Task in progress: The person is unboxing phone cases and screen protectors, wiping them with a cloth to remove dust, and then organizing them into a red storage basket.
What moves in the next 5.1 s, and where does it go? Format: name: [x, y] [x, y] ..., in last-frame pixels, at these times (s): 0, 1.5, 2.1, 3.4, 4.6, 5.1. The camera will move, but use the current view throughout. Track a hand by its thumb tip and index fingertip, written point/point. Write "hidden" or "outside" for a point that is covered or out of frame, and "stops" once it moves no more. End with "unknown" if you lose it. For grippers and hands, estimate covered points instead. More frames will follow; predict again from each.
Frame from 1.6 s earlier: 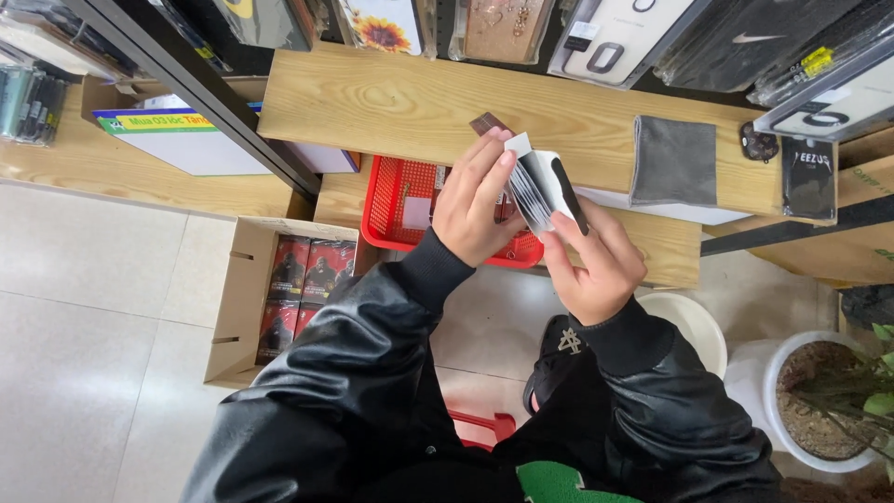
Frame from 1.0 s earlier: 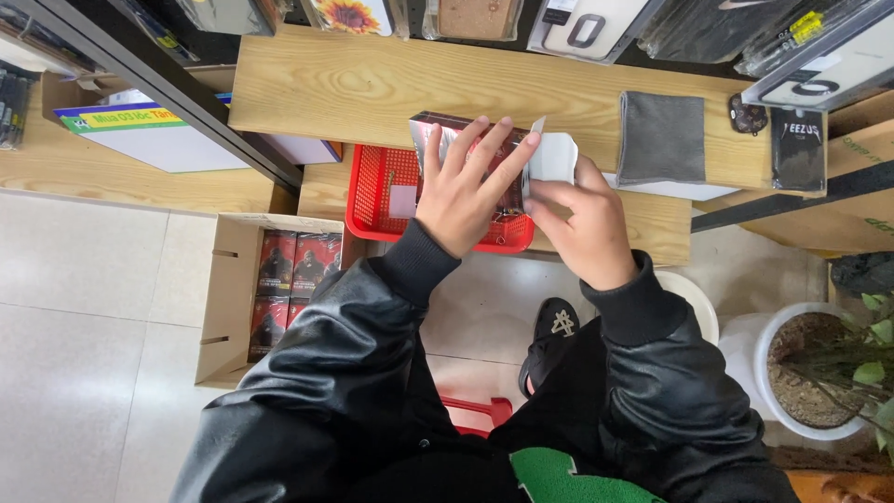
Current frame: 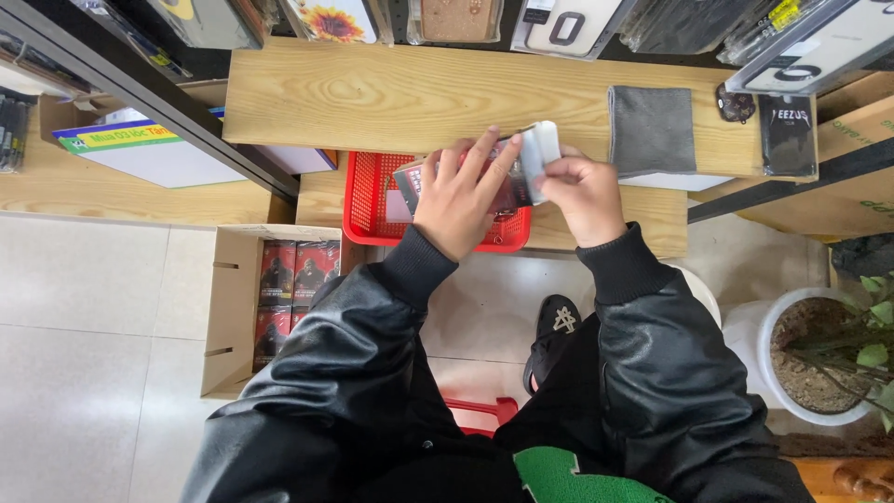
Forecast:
red and black gorilla-print box: [472, 179] [407, 107] stops
stack of white-sleeved screen protectors: [528, 170] [536, 160] [528, 66] [535, 76] [514, 130] [518, 103]
left hand: [476, 201]/[514, 139] [500, 142]/[501, 123] [498, 110]/[498, 96] [506, 129]/[492, 85] [492, 142]/[490, 125] [503, 145]/[482, 101]
right hand: [538, 177]/[539, 172] [583, 148]/[589, 148] [544, 109]/[543, 84] [526, 126]/[544, 90] [529, 151]/[524, 140] [536, 131]/[540, 116]

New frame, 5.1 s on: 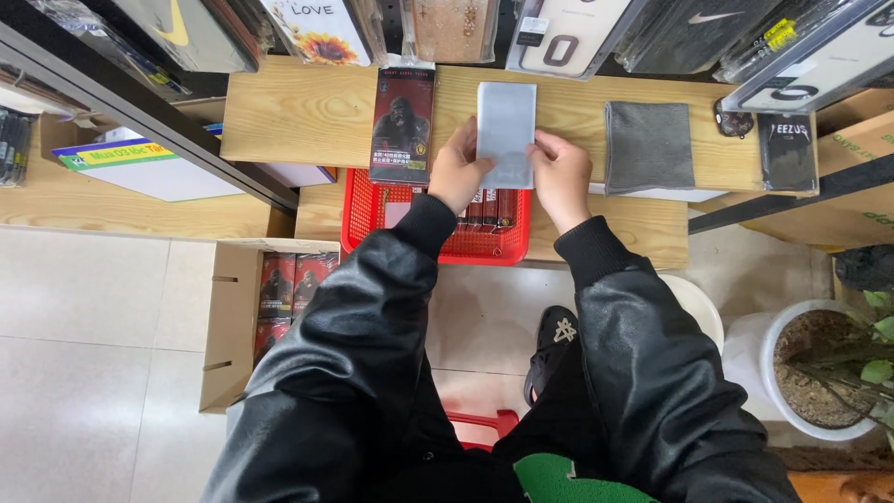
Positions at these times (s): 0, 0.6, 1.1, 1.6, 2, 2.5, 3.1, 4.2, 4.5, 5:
single white paper sleeve: hidden hidden hidden hidden hidden [509, 156] [486, 246] [473, 251] [524, 311] [537, 332]
black glass screen protector: hidden hidden hidden hidden hidden hidden hidden [473, 165] [552, 240] [574, 244]
left hand: [498, 162]/[477, 118] [500, 144]/[470, 110] [476, 135]/[465, 121] [475, 133]/[474, 128] [475, 129]/[479, 129] [469, 139]/[463, 134] [455, 196]/[510, 160] [477, 223]/[508, 204] [543, 295]/[566, 289] [552, 318]/[591, 302]
right hand: [531, 148]/[536, 133] [523, 158]/[537, 124] [505, 169]/[537, 162] [528, 171]/[535, 180] [532, 173]/[535, 183] [533, 204]/[545, 176] [467, 297]/[469, 306] [506, 276]/[496, 271] [594, 260]/[526, 203] [630, 228]/[562, 196]

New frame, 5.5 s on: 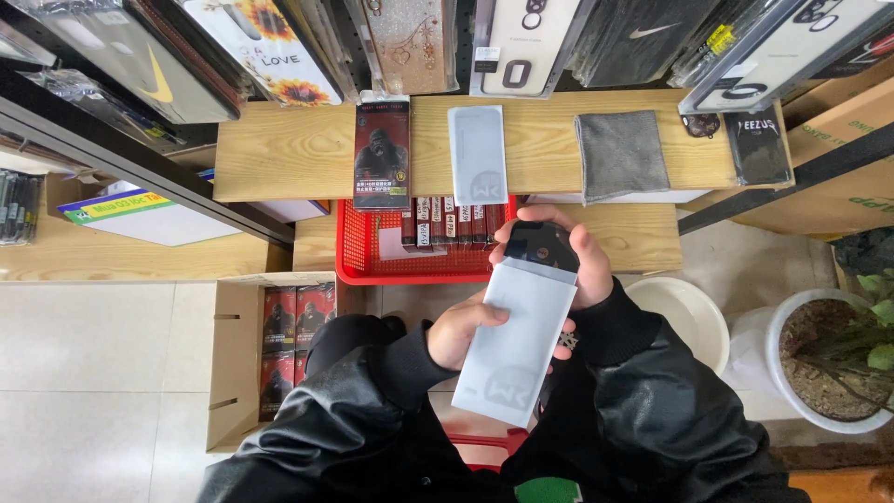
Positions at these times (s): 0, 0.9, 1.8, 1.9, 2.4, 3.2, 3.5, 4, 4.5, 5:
single white paper sleeve: [514, 342] [520, 351] [481, 301] [470, 295] [466, 286] [445, 271] [469, 295] [447, 273] [449, 278] [461, 299]
black glass screen protector: [539, 251] [592, 232] [483, 302] [472, 293] [470, 286] [449, 274] [472, 299] [451, 275] [452, 282] [470, 307]
left hand: [519, 325]/[556, 290] [513, 305]/[569, 298] [445, 244]/[511, 246] [432, 234]/[501, 236] [416, 233]/[460, 226] [397, 219]/[465, 216] [435, 240]/[487, 235] [407, 224]/[470, 221] [414, 226]/[471, 223] [445, 259]/[491, 252]
right hand: [586, 230]/[522, 214] [671, 160]/[607, 144] [534, 217]/[487, 195] [522, 244]/[496, 195] [488, 296]/[459, 238] [466, 377]/[422, 323] [499, 291]/[463, 239] [473, 364]/[434, 298] [462, 359]/[424, 309] [503, 290]/[475, 227]

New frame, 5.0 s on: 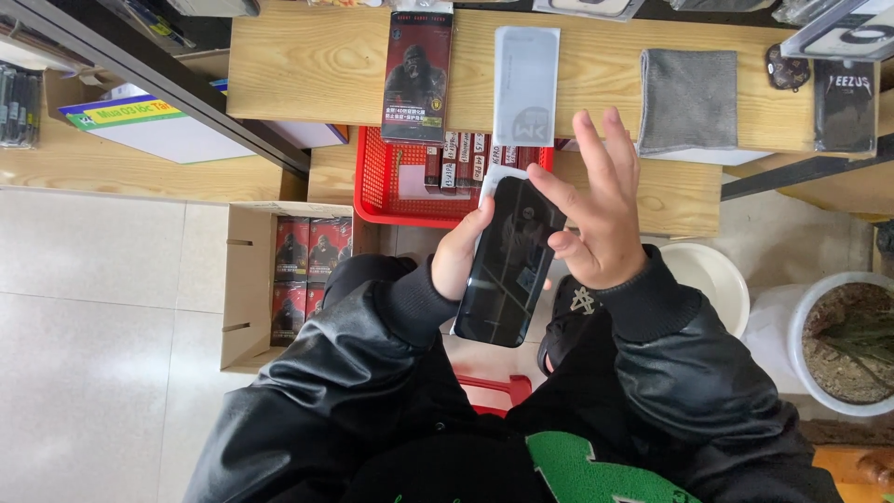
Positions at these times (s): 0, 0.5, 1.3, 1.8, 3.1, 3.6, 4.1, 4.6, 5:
single white paper sleeve: [500, 251] [469, 212] [500, 259] [499, 246] [443, 193] [410, 176] [429, 195] stops
black glass screen protector: [508, 261] [476, 212] [514, 266] [508, 247] [455, 197] [419, 181] [448, 192] [430, 190] [433, 190]
left hand: [488, 205]/[538, 202] [426, 148]/[505, 157] [496, 202]/[531, 189] [479, 198]/[521, 174] [396, 136]/[479, 124] [357, 132]/[429, 102] [382, 142]/[405, 102] [358, 139]/[399, 105] [362, 141]/[405, 108]
right hand: [551, 246]/[526, 171] [473, 361]/[430, 305] [527, 260]/[507, 186] [541, 230]/[536, 150] [517, 285]/[494, 197] [522, 315]/[480, 243] [498, 341]/[457, 281] [522, 313]/[487, 248] [523, 321]/[488, 254]

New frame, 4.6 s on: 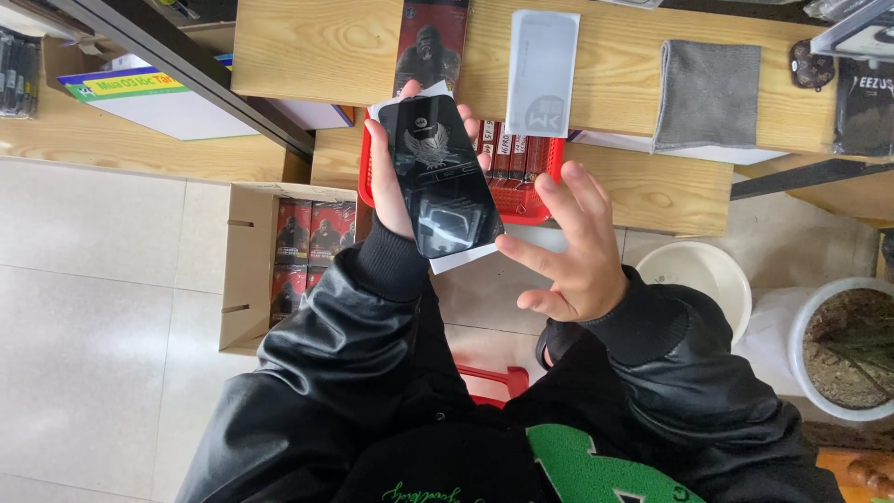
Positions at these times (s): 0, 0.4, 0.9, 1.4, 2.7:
single white paper sleeve: [436, 179] [438, 181] [448, 195] [462, 204] [524, 202]
black glass screen protector: [441, 176] [445, 177] [470, 186] [489, 201] [528, 243]
left hand: [370, 120]/[414, 86] [374, 122]/[419, 89] [408, 131]/[436, 98] [461, 151]/[473, 109] [564, 247]/[537, 135]
right hand: [532, 307]/[499, 239] [532, 314]/[500, 245] [520, 334]/[484, 270] [514, 338]/[477, 274] [534, 229]/[545, 147]

